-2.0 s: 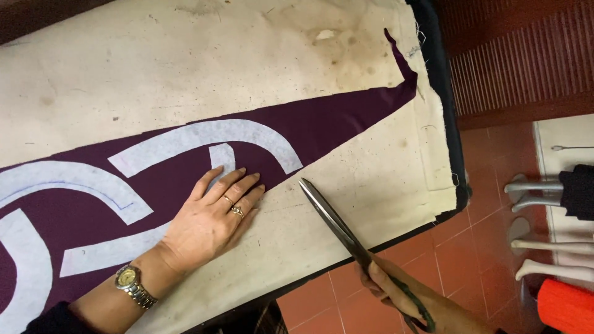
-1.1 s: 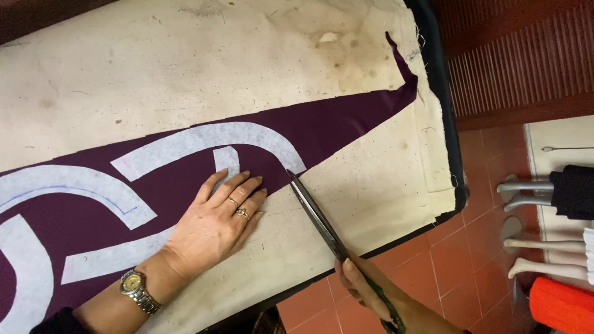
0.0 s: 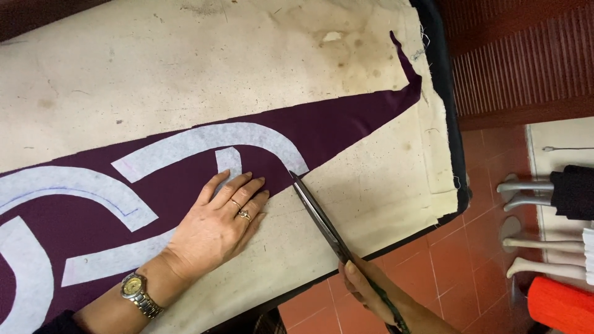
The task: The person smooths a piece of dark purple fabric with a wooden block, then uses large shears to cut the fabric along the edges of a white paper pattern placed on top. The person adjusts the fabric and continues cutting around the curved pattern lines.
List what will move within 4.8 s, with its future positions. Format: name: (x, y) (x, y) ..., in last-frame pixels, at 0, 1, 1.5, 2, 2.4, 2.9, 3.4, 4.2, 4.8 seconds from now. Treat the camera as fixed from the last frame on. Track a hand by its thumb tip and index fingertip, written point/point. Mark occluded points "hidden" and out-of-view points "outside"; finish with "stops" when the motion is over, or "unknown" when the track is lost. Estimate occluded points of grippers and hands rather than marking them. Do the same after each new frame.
large green-handled shears: (345, 254) (344, 253) (344, 254) (344, 251) (340, 245) (339, 244) (340, 242) (344, 247) (344, 249)
left hand: (266, 212)/(267, 192) (266, 211)/(267, 191) (265, 212)/(267, 191) (265, 212)/(268, 191) (264, 212)/(266, 191) (272, 197)/(272, 173) stops
right hand: (347, 264)/(340, 280) (339, 266)/(328, 274) (340, 265)/(329, 272) (341, 261)/(335, 276) (346, 273)/(329, 238) (357, 301)/(340, 261) (367, 320)/(335, 249) (342, 256)/(335, 269) (343, 258)/(338, 272)

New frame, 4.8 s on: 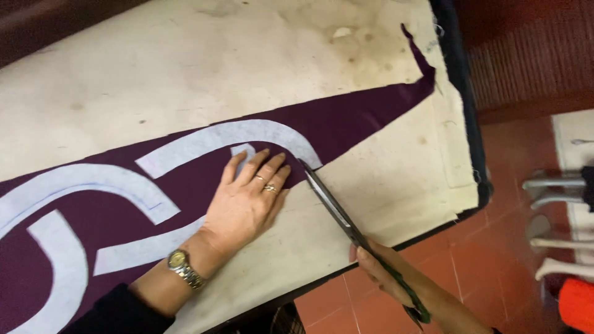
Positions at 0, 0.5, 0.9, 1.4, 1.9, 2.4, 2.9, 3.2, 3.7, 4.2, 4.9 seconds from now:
large green-handled shears: (359, 241) (359, 243) (355, 243) (355, 245) (354, 244) (356, 241) (357, 238) (355, 235) (357, 233) (359, 229) (361, 221)
right hand: (358, 250)/(353, 265) (365, 252)/(348, 263) (383, 333)/(355, 252) (376, 310)/(353, 249) (380, 320)/(354, 250) (352, 251)/(348, 267) outside/(356, 247) outside/(352, 246) (420, 331)/(350, 241) (355, 238)/(357, 247) (356, 229)/(369, 249)

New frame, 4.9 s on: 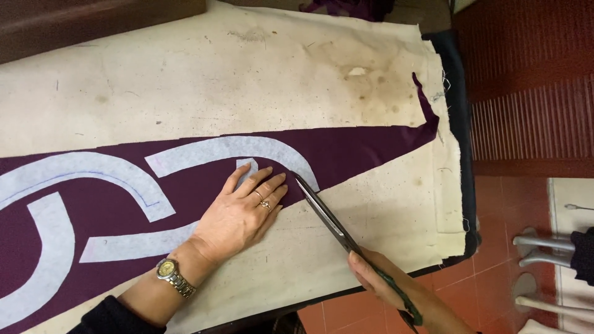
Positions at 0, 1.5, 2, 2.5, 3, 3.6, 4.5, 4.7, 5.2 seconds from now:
large green-handled shears: (353, 247) (356, 235) (360, 228) (359, 218) (359, 216) (360, 202) (358, 196) (348, 200) (358, 182)
right hand: (347, 254)/(357, 276) (350, 241)/(366, 259) (357, 233)/(365, 251) (356, 229)/(359, 240) (375, 248)/(350, 224) (361, 211)/(355, 210) (376, 222)/(347, 202) (427, 257)/(351, 199) (358, 192)/(374, 195)

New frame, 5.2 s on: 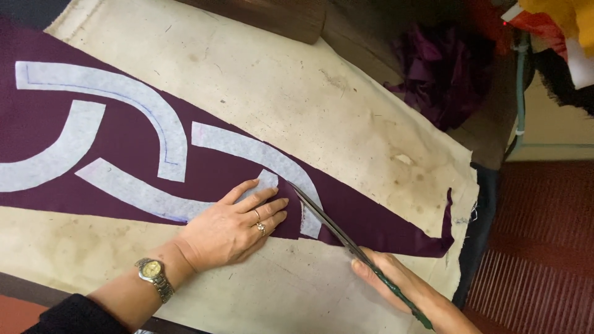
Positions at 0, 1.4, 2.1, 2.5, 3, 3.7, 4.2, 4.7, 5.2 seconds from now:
large green-handled shears: (357, 252) (357, 225) (356, 220) (355, 215) (351, 206) (346, 196) (345, 192) (339, 187) (332, 182)
left hand: (271, 233)/(286, 213) (269, 218)/(278, 198) (267, 219)/(275, 198) (266, 219)/(273, 200) stops
right hand: (354, 262)/(365, 275) (390, 260)/(368, 234) (353, 230)/(371, 240) (363, 236)/(358, 216) (349, 219)/(370, 225) (347, 207)/(365, 213) (341, 205)/(360, 208) (338, 199)/(354, 203) (329, 195)/(348, 197)

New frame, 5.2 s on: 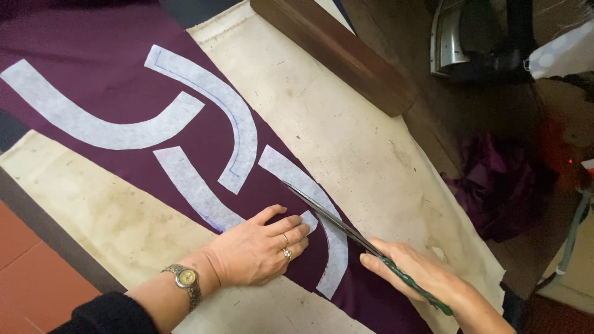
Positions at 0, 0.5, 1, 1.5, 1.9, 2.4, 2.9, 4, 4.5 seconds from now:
large green-handled shears: (368, 246) (364, 240) (362, 236) (356, 228) (355, 227) (359, 232) outside outside outside
left hand: (294, 260)/(306, 241) (292, 262)/(305, 241) (292, 262)/(305, 241) (292, 263)/(305, 241) (292, 263)/(305, 241) (291, 259)/(304, 242) (298, 262)/(310, 243) (298, 298)/(331, 289) (298, 293)/(330, 286)
right hand: (361, 257)/(380, 268) (355, 249)/(368, 262) (353, 245)/(374, 254) (345, 239)/(362, 247) (344, 237)/(360, 244) (348, 244)/(368, 252) outside outside outside

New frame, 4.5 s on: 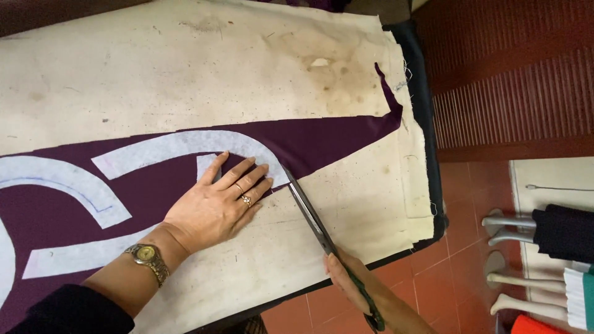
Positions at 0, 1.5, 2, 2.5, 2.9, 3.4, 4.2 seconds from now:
large green-handled shears: (332, 252) (328, 236) (333, 236) (375, 255) (379, 254) (352, 235) (340, 239)
left hand: (260, 208)/(273, 179) (258, 208)/(272, 179) (262, 203)/(274, 175) (274, 196)/(276, 179) (298, 163)/(312, 158) (259, 162)/(268, 149) (255, 183)/(264, 161)
right hand: (343, 267)/(327, 259) (336, 254)/(323, 239) (352, 245)/(322, 244) (379, 253)/(360, 276) (389, 267)/(372, 252) (362, 244)/(350, 250) (339, 245)/(333, 256)

